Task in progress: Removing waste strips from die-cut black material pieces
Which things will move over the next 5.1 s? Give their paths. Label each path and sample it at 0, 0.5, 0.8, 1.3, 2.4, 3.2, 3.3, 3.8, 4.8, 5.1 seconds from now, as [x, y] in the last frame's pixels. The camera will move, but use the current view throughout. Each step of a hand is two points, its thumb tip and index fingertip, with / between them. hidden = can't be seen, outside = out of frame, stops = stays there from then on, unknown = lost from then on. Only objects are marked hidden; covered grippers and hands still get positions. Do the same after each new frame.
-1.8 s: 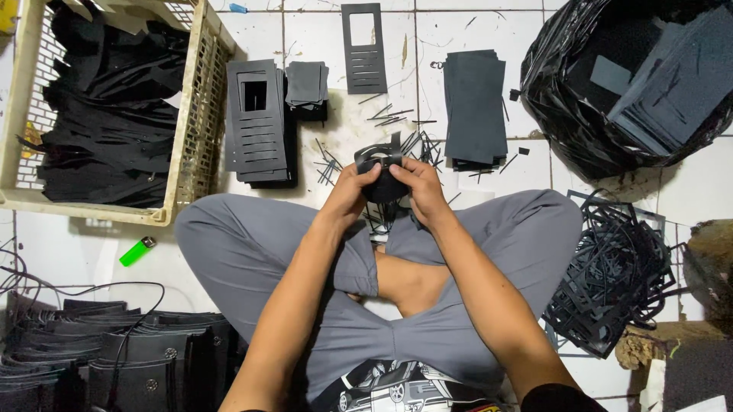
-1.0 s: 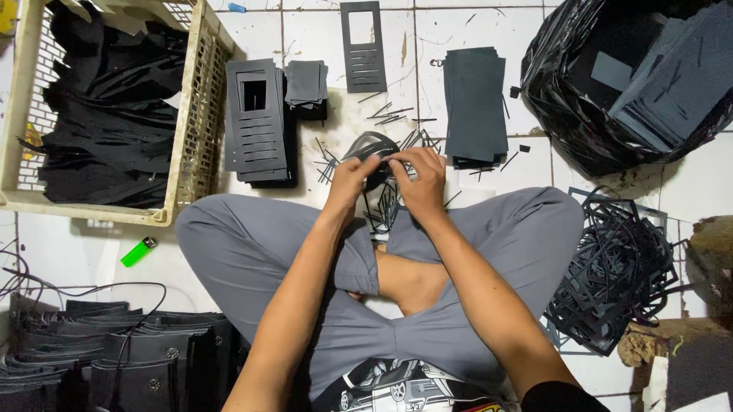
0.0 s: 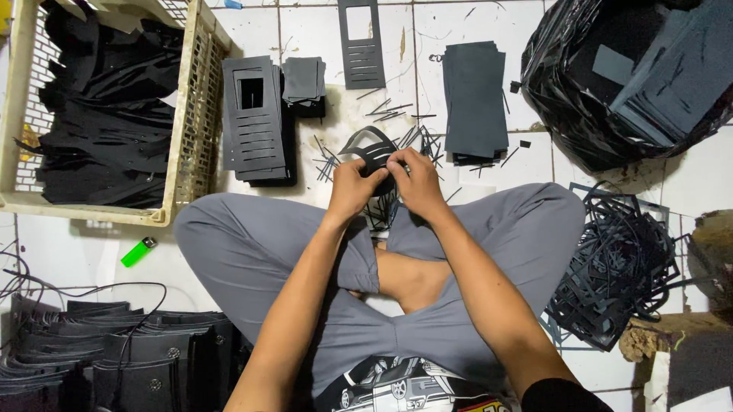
left hand: [385, 174]/[378, 176] [389, 174]/[384, 174] [375, 156]/[372, 154] [388, 166]/[382, 164] [369, 154]/[369, 157] [383, 167]/[378, 167] [374, 152]/[372, 159] [378, 156]/[374, 158] [378, 155]/[373, 162] [368, 152]/[367, 159]
right hand: [390, 163]/[389, 164] [405, 152]/[399, 156] [416, 144]/[398, 155] [388, 164]/[389, 164] [381, 164]/[382, 158] [409, 148]/[409, 153] [414, 146]/[411, 160] [391, 162]/[392, 167] [381, 171]/[380, 170] [379, 174]/[383, 171]

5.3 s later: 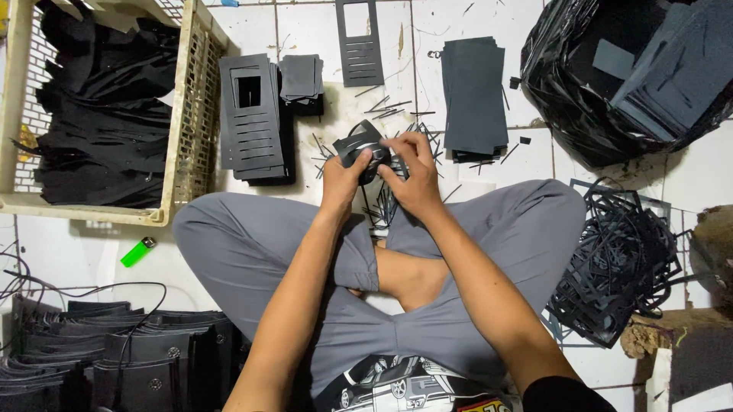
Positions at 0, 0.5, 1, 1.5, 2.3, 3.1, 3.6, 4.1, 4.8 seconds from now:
black slotted panel with window: [364, 147] [361, 153] [370, 152] [369, 154] [362, 154] [355, 154] [368, 159] [395, 174] [394, 165]
left hand: [369, 149]/[367, 158] [385, 173]/[378, 167] [379, 158]/[376, 156] [383, 160]/[378, 165] [372, 154]/[371, 159] [366, 154]/[369, 156] [374, 154]/[376, 157] [395, 175]/[396, 167] [366, 176]/[373, 170]
right hand: [378, 164]/[381, 142] [390, 157]/[389, 157] [414, 146]/[404, 150] [389, 165]/[389, 168] [382, 164]/[395, 147] [380, 164]/[382, 157] [395, 151]/[395, 156] [435, 135]/[397, 149] [419, 139]/[427, 120]

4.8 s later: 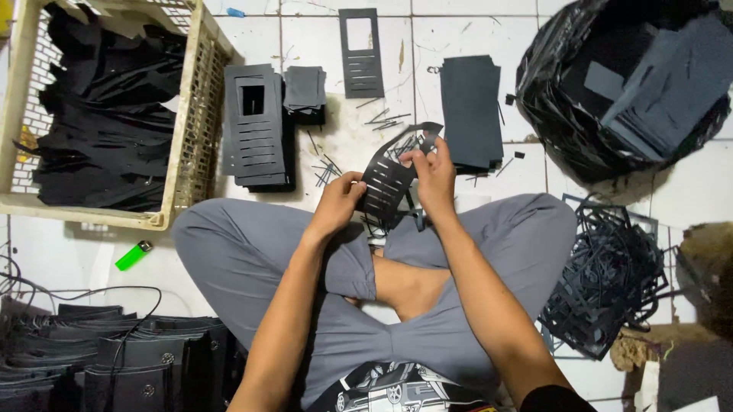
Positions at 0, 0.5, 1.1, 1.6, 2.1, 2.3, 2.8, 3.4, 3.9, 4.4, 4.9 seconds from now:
black slotted panel with window: [391, 177] [253, 122] [246, 126] stops
black slotted panel with window: [471, 111] [471, 111] [471, 111] [471, 111] [465, 109] [438, 143] [382, 193] [380, 197] [381, 198] [376, 192] [386, 196]
small black rectangular cutout: hidden hidden hidden hidden hidden hidden hidden [382, 172] [360, 139] [300, 91] [300, 91]
left hand: [364, 187]/[371, 182] [208, 158]/[201, 146] [265, 156]/[269, 145] [436, 158]/[430, 156] [441, 139]/[440, 142] [414, 140]/[413, 147] [376, 167]/[376, 170] [362, 164]/[371, 169] [349, 165]/[360, 167] [349, 158]/[359, 164] [374, 166]/[382, 177]
right hand: [416, 153]/[425, 136] [261, 91]/[275, 66] [403, 167]/[403, 161] [488, 161]/[482, 158] [504, 149]/[496, 132] [447, 171]/[456, 117] [396, 177]/[396, 175] [372, 178]/[419, 127] [365, 117]/[363, 117] [298, 55]/[315, 30] [410, 149]/[408, 143]

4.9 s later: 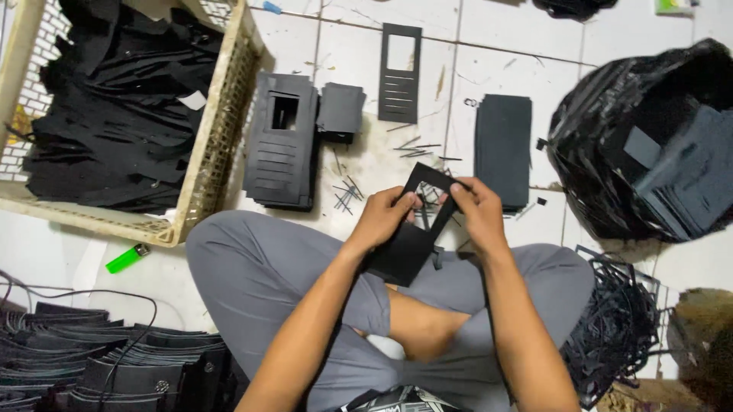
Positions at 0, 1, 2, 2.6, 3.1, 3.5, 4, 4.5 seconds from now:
black slotted panel with window: [413, 225] [399, 253] [402, 256] [399, 239] [405, 247] [410, 245] [409, 244] [406, 253]
thin black border strip: hidden hidden hidden [533, 280] [524, 289] [516, 278] [489, 260] [476, 253]
left hand: [412, 198]/[417, 209] [427, 244]/[420, 247] [428, 248]/[416, 253] [410, 194]/[406, 197] [425, 213]/[424, 211] [423, 206]/[415, 201] [414, 210]/[414, 201] [414, 206]/[414, 207]
right hand: [451, 187]/[448, 178] [418, 224]/[419, 217] [423, 224]/[421, 225] [442, 214]/[441, 206] [438, 210]/[435, 208] [439, 203]/[437, 200] [430, 205]/[430, 199] [431, 202]/[428, 201]

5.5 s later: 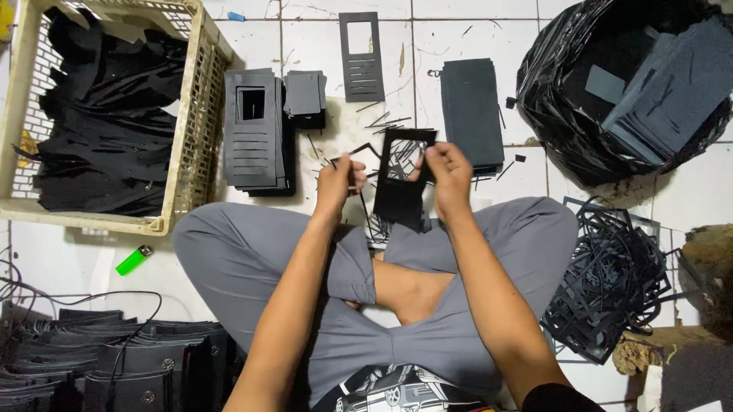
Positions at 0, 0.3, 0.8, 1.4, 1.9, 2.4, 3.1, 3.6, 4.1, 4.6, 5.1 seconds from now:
black slotted panel with window: [403, 182] [416, 178] [411, 182] [356, 142] [368, 156] [367, 157] [359, 148] [369, 148] [386, 155] [384, 162] [382, 176]
thin black border strip: [366, 148] [423, 151] [423, 151] [423, 151] [423, 151] [423, 151] [423, 151] hidden hidden hidden hidden
left hand: [346, 157]/[362, 168] [360, 167]/[339, 144] [401, 207]/[392, 210] [352, 157]/[354, 160] [366, 164]/[367, 166] [381, 187]/[371, 181] [368, 166]/[369, 165] [375, 166]/[374, 167] [380, 174]/[374, 173] [366, 165]/[372, 174] [378, 172]/[377, 176]
right hand: [430, 150]/[428, 150] [450, 146]/[445, 148] [444, 143]/[436, 144] [385, 193]/[388, 196] [395, 197]/[397, 208] [393, 203]/[401, 206] [366, 203]/[367, 215] [408, 181]/[396, 183] [403, 166]/[400, 166] [392, 174]/[390, 169] [382, 191]/[383, 188]

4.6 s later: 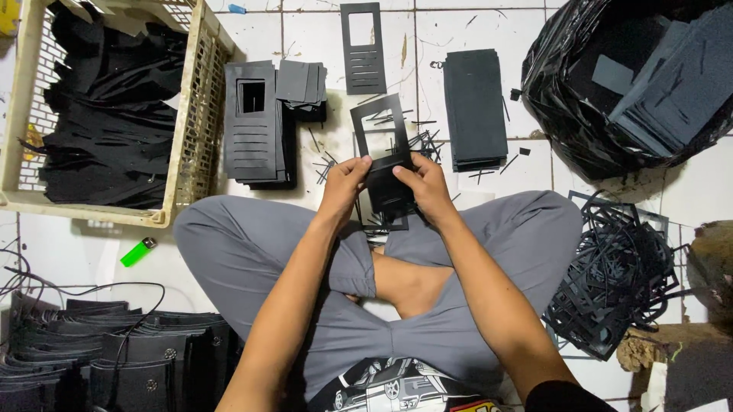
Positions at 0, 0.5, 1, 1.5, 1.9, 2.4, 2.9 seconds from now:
black slotted panel with window: [386, 158] [384, 172] [382, 164] [379, 173] [374, 169] [371, 167] [372, 173]
left hand: [368, 161]/[374, 170] [380, 168]/[379, 172] [378, 165]/[376, 166] [384, 170]/[381, 170] [384, 173]/[380, 171] [378, 170]/[376, 169] [376, 172]/[376, 175]
right hand: [394, 170]/[392, 165] [384, 187]/[385, 183] [392, 171]/[391, 168] [389, 173]/[386, 176] [386, 181]/[383, 180] [385, 178]/[384, 179] [379, 186]/[376, 180]

